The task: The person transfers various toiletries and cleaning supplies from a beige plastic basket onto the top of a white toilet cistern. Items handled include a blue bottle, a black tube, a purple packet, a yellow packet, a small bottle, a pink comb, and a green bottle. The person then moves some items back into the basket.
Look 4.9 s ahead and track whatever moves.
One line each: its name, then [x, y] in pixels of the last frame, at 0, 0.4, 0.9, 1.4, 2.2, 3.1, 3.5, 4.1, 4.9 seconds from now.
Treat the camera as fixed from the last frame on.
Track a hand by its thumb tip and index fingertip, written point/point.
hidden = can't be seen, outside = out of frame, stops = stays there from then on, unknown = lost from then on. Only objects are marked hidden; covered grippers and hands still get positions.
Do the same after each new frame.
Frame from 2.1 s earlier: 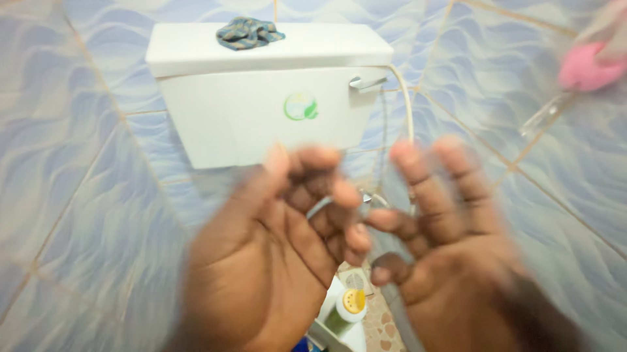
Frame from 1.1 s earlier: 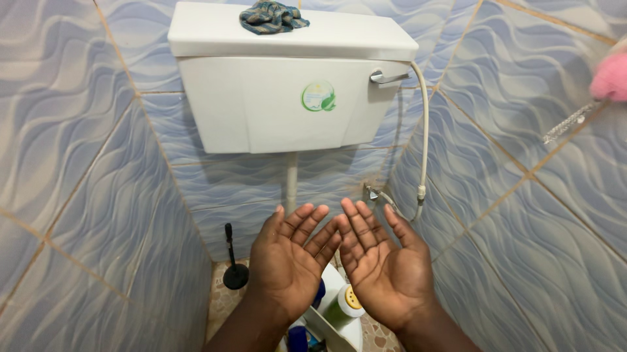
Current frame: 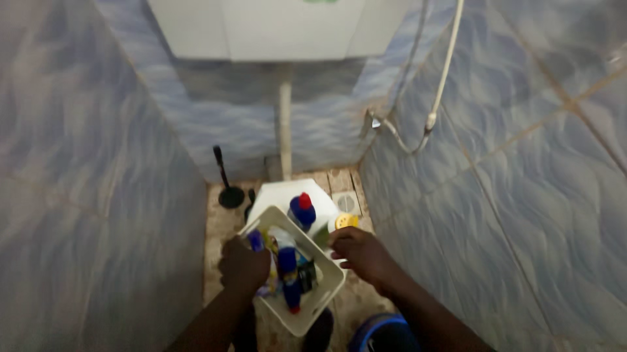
beige plastic basket: [289, 271] [283, 265] [275, 276] [212, 243] [193, 162] [189, 169] [209, 170] [237, 175] outside
blue-grey patterned cloth: hidden hidden hidden hidden outside [288, 271] [258, 290] [258, 290] hidden
left hand: [265, 248]/[238, 242] [259, 289]/[257, 289] [252, 306]/[244, 300] [194, 307]/[184, 288] [164, 192]/[177, 187] [167, 195]/[179, 193] [190, 202]/[207, 199] [187, 194]/[209, 190] [91, 19]/[142, 37]
right hand: [333, 246]/[331, 246] [328, 269]/[336, 253] [316, 283]/[317, 270] [272, 160]/[281, 153] outside/[305, 16] [312, 246]/[308, 250] [303, 187]/[348, 156] [239, 211]/[264, 157] [283, 133]/[268, 117]

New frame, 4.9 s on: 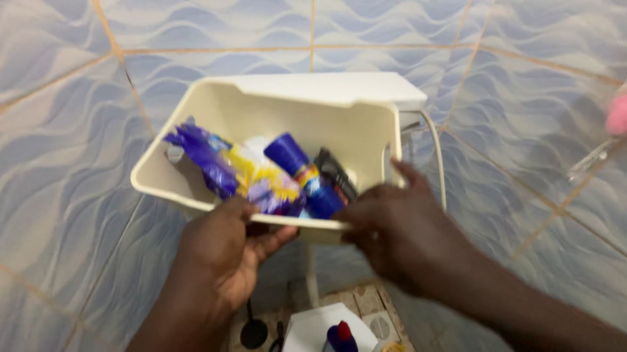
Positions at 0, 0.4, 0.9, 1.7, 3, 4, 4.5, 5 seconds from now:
beige plastic basket: [274, 161] [282, 86] [291, 140] [292, 147] [304, 156] [322, 171] [344, 188] [339, 184]
slim blue bottle with red cap: [307, 177] [307, 177] [307, 177] [304, 132] [266, 15] [267, 21] stops
black soap packet: [335, 174] [335, 174] [335, 174] [335, 174] [335, 174] [335, 174] [364, 186] [360, 177]
left hand: [250, 191]/[264, 194] [167, 73]/[162, 106] [207, 149]/[221, 138] [225, 151]/[221, 125] [220, 168]/[219, 151] [245, 179]/[247, 162] [282, 190]/[281, 173] [277, 190]/[276, 168]
right hand: [348, 238]/[338, 229] [386, 141]/[382, 126] [375, 175]/[365, 161] [342, 172]/[346, 161] [260, 12]/outside [327, 66]/[333, 66] [382, 214]/[379, 190] [369, 205]/[373, 181]

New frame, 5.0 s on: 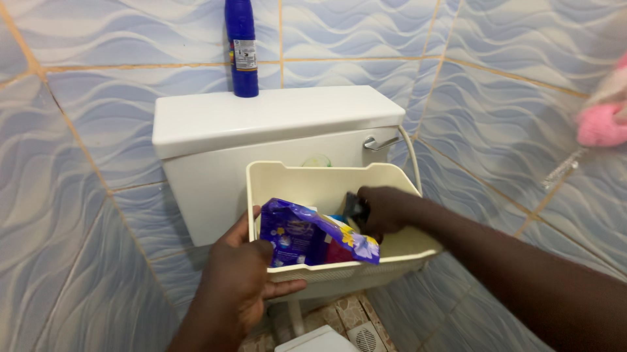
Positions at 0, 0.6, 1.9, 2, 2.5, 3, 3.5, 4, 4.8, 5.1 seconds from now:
beige plastic basket: [338, 227] [315, 218] [316, 231] [316, 232] [321, 247] [322, 260] [307, 265] [305, 259] [312, 260] [310, 251]
black soap packet: [356, 211] [313, 79] [302, 82] stops
purple floral packet: [313, 235] [313, 235] [313, 235] [313, 235] [291, 282] [314, 285] [256, 141] [221, 67] [210, 63] [213, 60]
left hand: [269, 242]/[264, 211] [229, 245]/[226, 214] [232, 247]/[222, 226] [220, 232]/[197, 220] [288, 275]/[290, 236] [310, 280]/[312, 260] [255, 133]/[255, 123] [215, 45]/[212, 56] [166, 6]/[162, 24] [223, 56]/[156, 44]
right hand: [364, 235]/[364, 206] [314, 95]/[315, 78] [381, 215]/[374, 201] [383, 217]/[378, 202] [383, 224]/[373, 206] [388, 237]/[374, 219] [380, 238]/[368, 224] [379, 237]/[368, 220] [381, 231]/[370, 216] [383, 226]/[370, 209]

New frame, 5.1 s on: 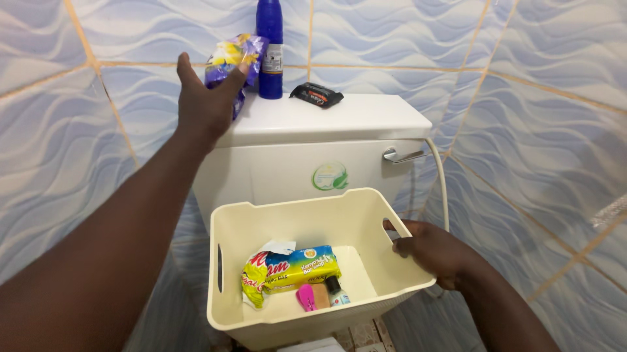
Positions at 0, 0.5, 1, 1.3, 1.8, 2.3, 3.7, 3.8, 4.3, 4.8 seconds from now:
beige plastic basket: [315, 266] [318, 260] [320, 260] [332, 261] [337, 262] [341, 262] [336, 257] [338, 256] [348, 259] [344, 268]
yellow and blue packet: [289, 270] [289, 270] [289, 270] [289, 270] [340, 262] [349, 226] [370, 123] [378, 113] stops
small clear bottle with black cap: [337, 292] [337, 292] [337, 292] [337, 292] [337, 292] [337, 292] [337, 292] [337, 292] [337, 292] [374, 303]
left hand: [239, 67]/[181, 55] [270, 73]/[196, 64] [273, 80]/[248, 74] [330, 240]/[327, 213] [314, 277]/[318, 257] [353, 230]/[337, 206] [390, 86]/[361, 67] [400, 80]/[368, 58] [403, 174]/[393, 172] [348, 304]/[370, 291]
right hand: [393, 249]/[384, 229] [396, 245]/[386, 226] [401, 244]/[392, 225] [410, 243]/[400, 227] [417, 249]/[404, 231] [420, 251]/[409, 233] [429, 249]/[418, 230] [430, 250]/[418, 229] [431, 250]/[421, 230] [429, 256]/[415, 235]

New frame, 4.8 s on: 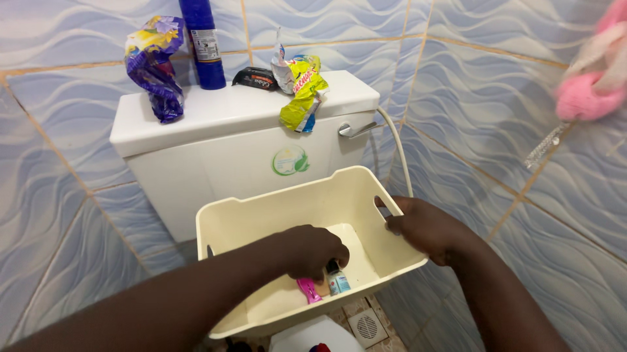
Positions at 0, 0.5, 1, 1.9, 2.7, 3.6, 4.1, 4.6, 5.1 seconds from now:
beige plastic basket: [309, 250] [299, 268] [286, 262] [295, 259] [279, 270] [287, 298] [300, 278] [303, 278] [312, 266]
small clear bottle with black cap: [337, 279] [321, 216] [234, 87] [237, 74] stops
small tan soap bar: [322, 286] [322, 286] [322, 286] [322, 286] [290, 311] [286, 173] [264, 149] [241, 124] [217, 98]
left hand: [316, 284]/[337, 268] [312, 206]/[315, 198] [236, 66]/[237, 52] [306, 152]/[296, 148] [300, 303]/[301, 284] [287, 183]/[288, 181] [237, 104]/[236, 97] [260, 108]/[243, 82] [313, 272]/[300, 253]
right hand: [385, 225]/[373, 208] [375, 236]/[360, 225] [367, 236]/[357, 216] [373, 232]/[365, 215] [358, 250]/[339, 230] [365, 270]/[348, 252] [380, 257]/[372, 237] [383, 262]/[377, 244] [391, 256]/[384, 240]

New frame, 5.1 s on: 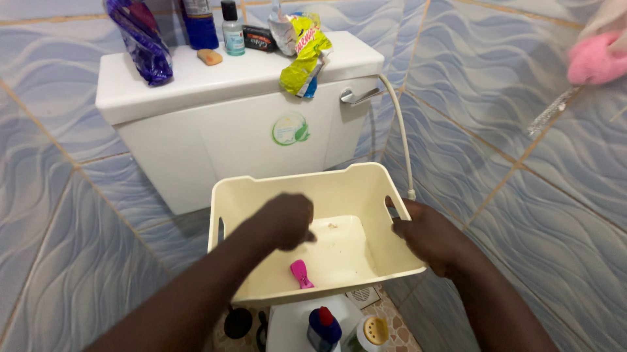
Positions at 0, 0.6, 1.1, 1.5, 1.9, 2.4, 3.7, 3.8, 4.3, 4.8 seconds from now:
beige plastic basket: [313, 237] [304, 245] [290, 243] [291, 244] [295, 241] [322, 226] [252, 302] [252, 300] [254, 307] [285, 309]
pink plastic clip: [301, 274] [301, 231] [226, 47] [210, 54] [196, 60] [180, 67] hidden hidden hidden hidden
wide blue toilet cleaner bottle with red cap: [323, 329] [323, 329] [323, 329] [323, 329] [323, 329] [323, 329] [307, 313] [308, 312] [305, 305] [314, 277]
left hand: [315, 242]/[302, 224] [293, 215]/[290, 212] [222, 48]/[217, 51] [196, 51]/[196, 58] [217, 55]/[203, 62] [242, 216]/[198, 198] [215, 330]/[201, 324] [217, 329]/[203, 325] [224, 336]/[210, 332] [258, 345]/[254, 344]
right hand: [393, 226]/[385, 210] [377, 225]/[366, 208] [364, 219]/[356, 198] [366, 217]/[357, 196] [373, 218]/[365, 198] [390, 211]/[383, 195] [312, 318]/[327, 291] [314, 321]/[328, 295] [314, 316]/[321, 296] [328, 290]/[337, 262]

